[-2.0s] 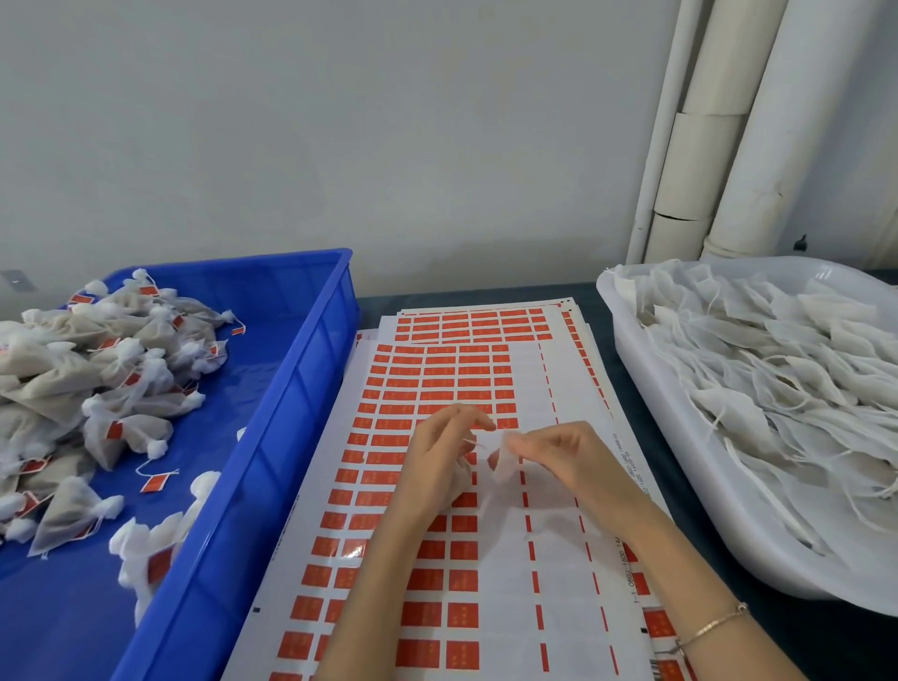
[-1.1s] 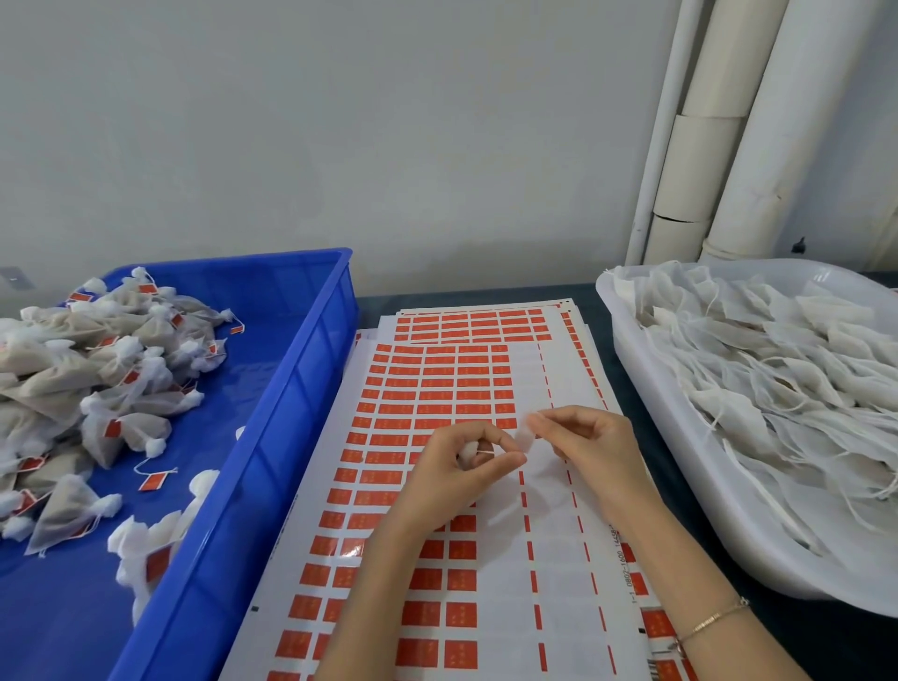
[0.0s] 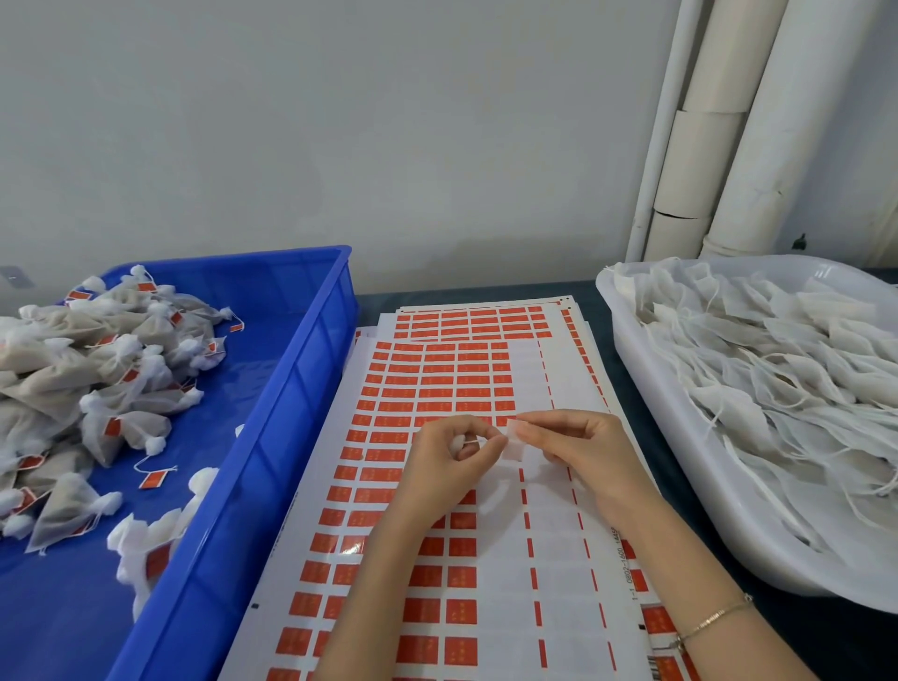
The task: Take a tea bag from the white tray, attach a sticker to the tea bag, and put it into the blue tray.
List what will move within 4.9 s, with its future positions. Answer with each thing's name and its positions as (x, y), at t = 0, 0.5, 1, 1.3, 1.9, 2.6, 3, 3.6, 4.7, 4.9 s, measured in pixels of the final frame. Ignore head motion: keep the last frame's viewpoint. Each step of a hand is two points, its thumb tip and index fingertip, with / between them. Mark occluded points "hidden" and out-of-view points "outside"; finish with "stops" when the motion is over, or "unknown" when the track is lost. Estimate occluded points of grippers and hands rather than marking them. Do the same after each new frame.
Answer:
white drawstring tea bag: (466, 456) (462, 457) (462, 458) (462, 465) (459, 481) (452, 489) (451, 484) (457, 464) (436, 475) (354, 489)
red sticker tag: (514, 437) (515, 428) (515, 429) (515, 430) (505, 432) (498, 431) (495, 431) (508, 439) (466, 472) hidden
left hand: (506, 434)/(509, 437) (505, 425)/(509, 430) (505, 425)/(509, 427) (506, 429)/(514, 430) (492, 426)/(498, 437) (486, 419)/(490, 434) (482, 418)/(485, 426) (503, 432)/(506, 434) (454, 459)/(449, 454) (382, 470)/(350, 404)
right hand: (516, 423)/(517, 411) (524, 415)/(512, 390) (516, 426)/(520, 402) (518, 425)/(516, 412) (511, 423)/(510, 418) (501, 434)/(499, 424) (509, 437)/(500, 422) (505, 430)/(507, 425) (447, 491)/(438, 456) (356, 506)/(350, 471)

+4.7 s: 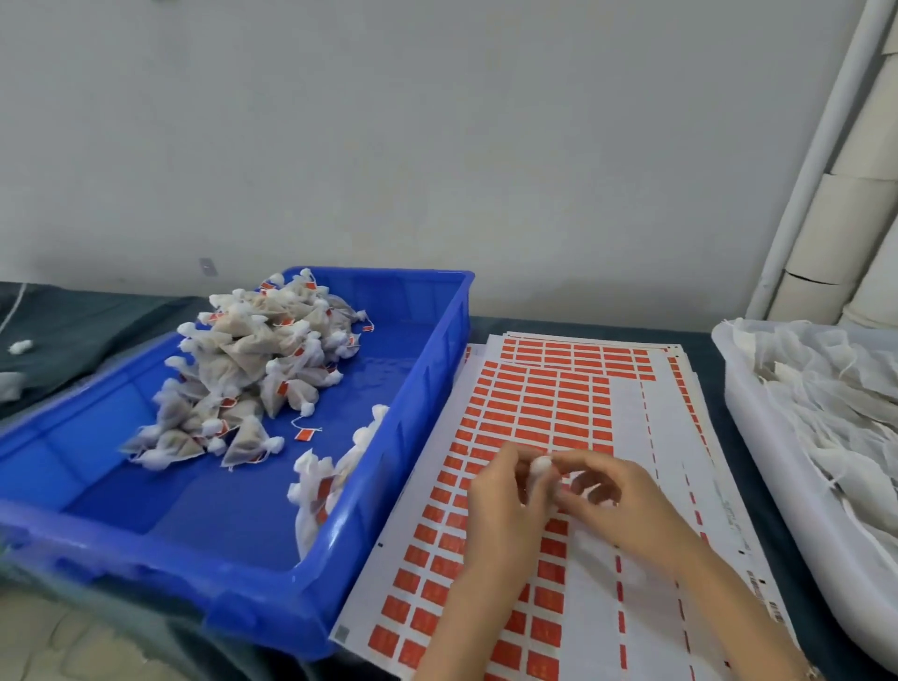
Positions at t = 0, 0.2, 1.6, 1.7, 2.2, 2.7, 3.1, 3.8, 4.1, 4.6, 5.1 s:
white drawstring tea bag: (540, 475) (488, 460) (344, 455) stops
red sticker tag: (564, 480) hidden hidden hidden (307, 487) stops
white drawstring tea bag: hidden hidden hidden hidden (870, 441) (602, 511) (592, 487) (572, 501) (572, 505) (571, 512) (574, 521)
left hand: (557, 464)/(554, 458) (509, 451)/(494, 394) (853, 455)/(864, 424) (850, 449)/(870, 419) (873, 393)/(869, 389) (616, 462)/(631, 459) (581, 454)/(577, 464) (580, 455)/(577, 446) (583, 455)/(582, 453) (581, 459)/(590, 479) (584, 470)/(594, 488)
right hand: (547, 491)/(544, 458) (489, 473)/(488, 445) outside outside (887, 411)/(870, 415) (616, 468)/(606, 461) (627, 428)/(599, 432) (596, 457)/(597, 444) (592, 461)/(591, 448) (590, 464)/(597, 462) (618, 463)/(630, 470)

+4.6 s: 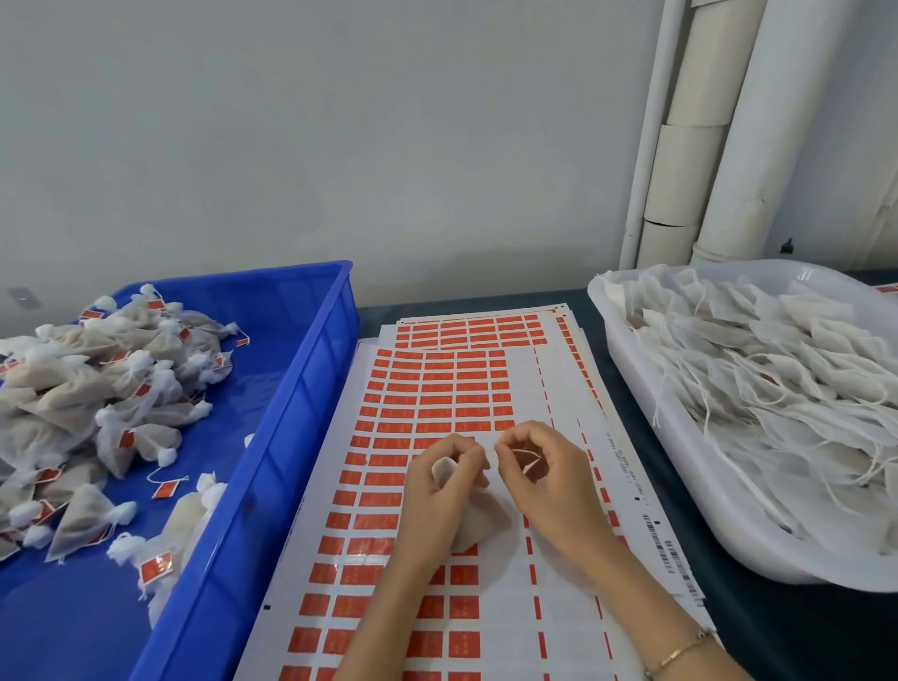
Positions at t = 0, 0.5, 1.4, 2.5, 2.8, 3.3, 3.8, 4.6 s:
white drawstring tea bag: (477, 506) (482, 514) (495, 479) (477, 450) (474, 451) (474, 456) (483, 464) (475, 469)
left hand: (478, 448)/(491, 466) (483, 459)/(496, 474) (498, 453)/(522, 465) (487, 469)/(493, 443) (474, 451)/(493, 434) (465, 444)/(489, 442) (477, 446)/(488, 447) (465, 441)/(481, 455)
right hand: (490, 449)/(494, 447) (518, 439)/(529, 446) (588, 391)/(568, 388) (475, 467)/(475, 463) (473, 466)/(466, 456) (479, 451)/(482, 438) (491, 445)/(499, 430) (491, 465)/(487, 451)

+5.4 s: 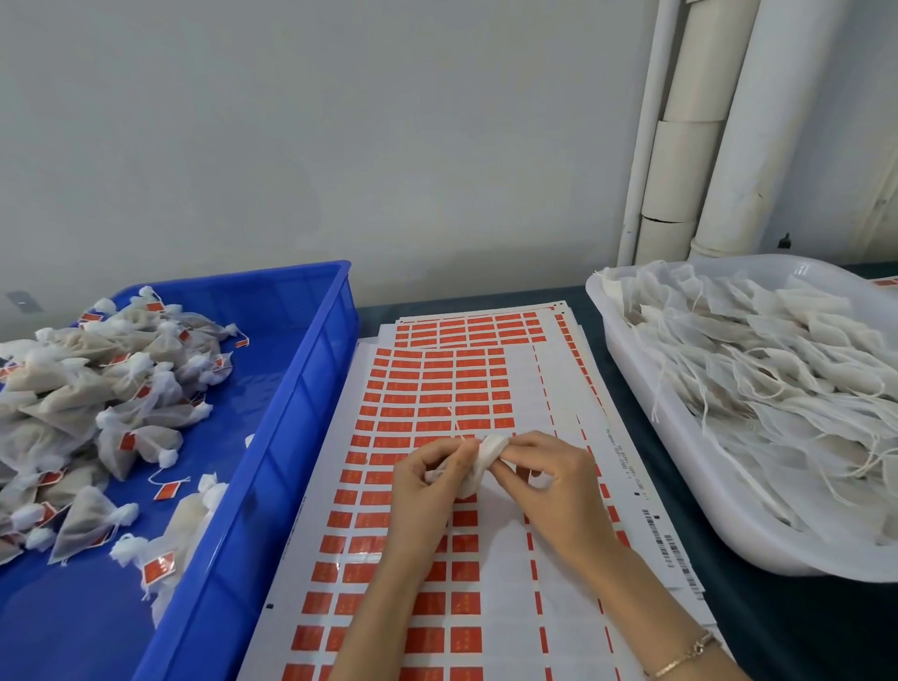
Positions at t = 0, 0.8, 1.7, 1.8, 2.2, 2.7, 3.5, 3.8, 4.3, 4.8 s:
white drawstring tea bag: (481, 463) (479, 470) (480, 471) (479, 472) (462, 481) (468, 501) (466, 506) (461, 502) (459, 501) (453, 487)
left hand: (474, 444)/(483, 440) (475, 445)/(474, 439) (475, 444)/(482, 446) (476, 437)/(491, 433) (467, 440)/(479, 438) (477, 447)/(486, 455) (485, 453)/(492, 464) (462, 445)/(471, 461) (456, 439)/(467, 454) (463, 440)/(464, 435)
right hand: (484, 464)/(482, 436) (485, 471)/(483, 442) (483, 458)/(489, 448) (481, 461)/(486, 452) (482, 461)/(486, 456) (497, 453)/(505, 451) (523, 434)/(533, 436) (517, 428)/(525, 420) (524, 421)/(558, 387) (529, 410)/(575, 380)

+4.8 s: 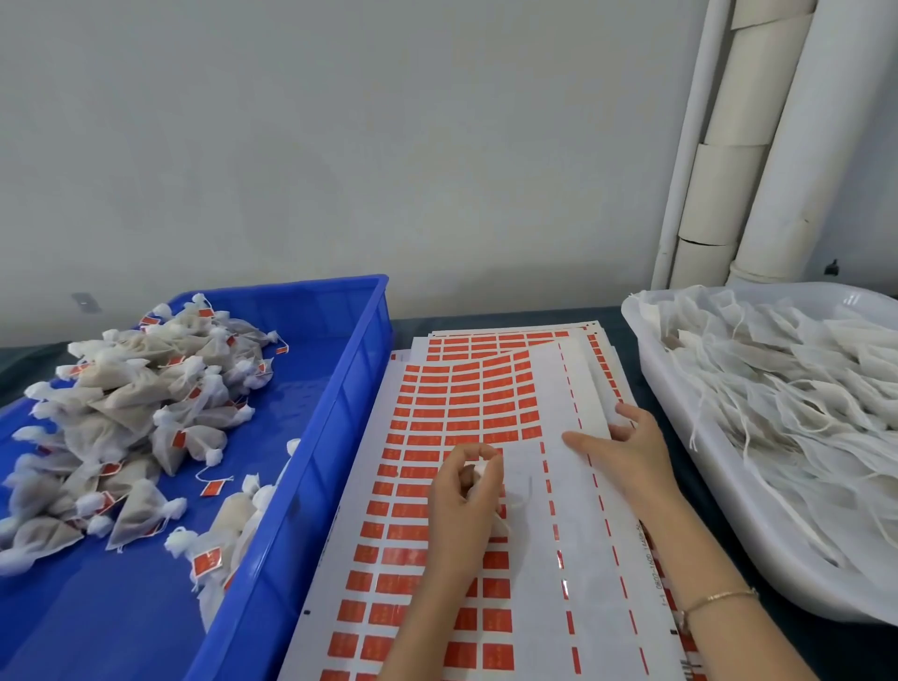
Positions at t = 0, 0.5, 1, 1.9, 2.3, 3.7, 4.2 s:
white drawstring tea bag: (484, 503) (482, 439) (492, 422) (472, 418) (448, 420) (502, 463) (501, 454)
red sticker tag: (519, 434) (519, 434) (519, 434) (515, 426) (495, 419) (548, 413) (581, 397)
sheet of red stickers: (487, 517) (490, 512) (487, 503) (481, 501) (480, 494) (482, 515) (482, 515)
left hand: (495, 456)/(496, 452) (501, 412)/(502, 398) (549, 430)/(528, 408) (523, 416)/(514, 409) (488, 403)/(484, 403) (515, 405)/(525, 424) (527, 429)/(525, 427)
right hand: (561, 430)/(608, 402) (572, 442)/(568, 424) (570, 437)/(566, 433) (563, 432)/(564, 429) (569, 433)/(566, 417) (550, 414)/(514, 451) (586, 393)/(538, 420)

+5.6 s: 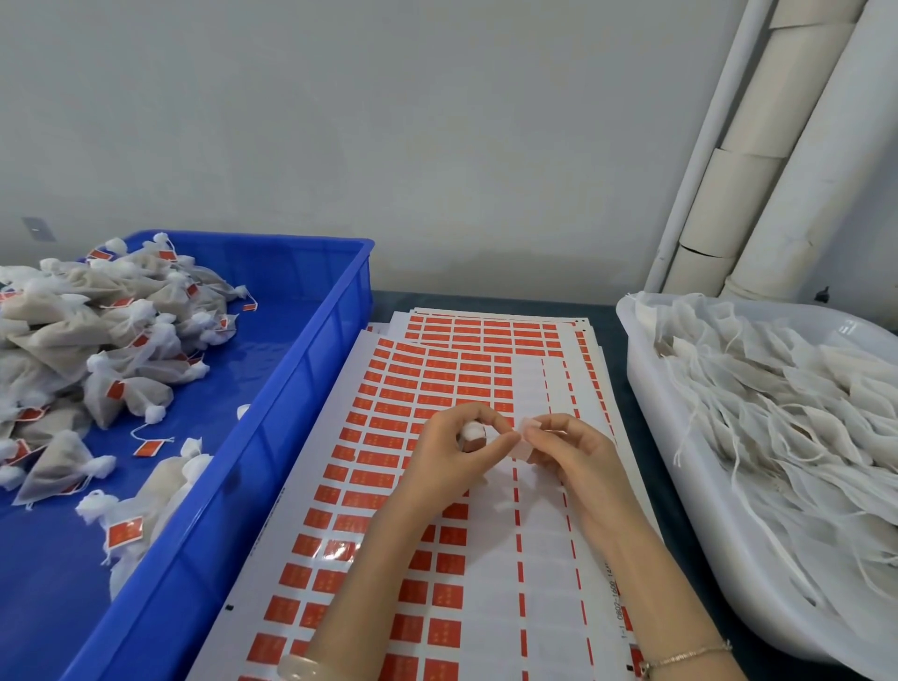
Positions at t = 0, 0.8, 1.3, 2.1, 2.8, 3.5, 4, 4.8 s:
white drawstring tea bag: (473, 449) (470, 448) (468, 452) (459, 462) (458, 464) (472, 464) (474, 458) (343, 510)
red sticker tag: (525, 441) (519, 430) (519, 430) (508, 426) (504, 425) (516, 433) (519, 434) (383, 482)
left hand: (519, 428)/(516, 427) (515, 423)/(516, 427) (511, 427)/(514, 428) (497, 414)/(497, 425) (492, 404)/(488, 420) (515, 425)/(515, 424) (516, 429)/(517, 429) (363, 477)/(372, 429)
right hand: (522, 423)/(525, 420) (514, 425)/(526, 397) (520, 426)/(523, 410) (512, 431)/(516, 427) (506, 430)/(506, 429) (518, 420)/(520, 413) (520, 420)/(522, 421) (362, 499)/(352, 442)

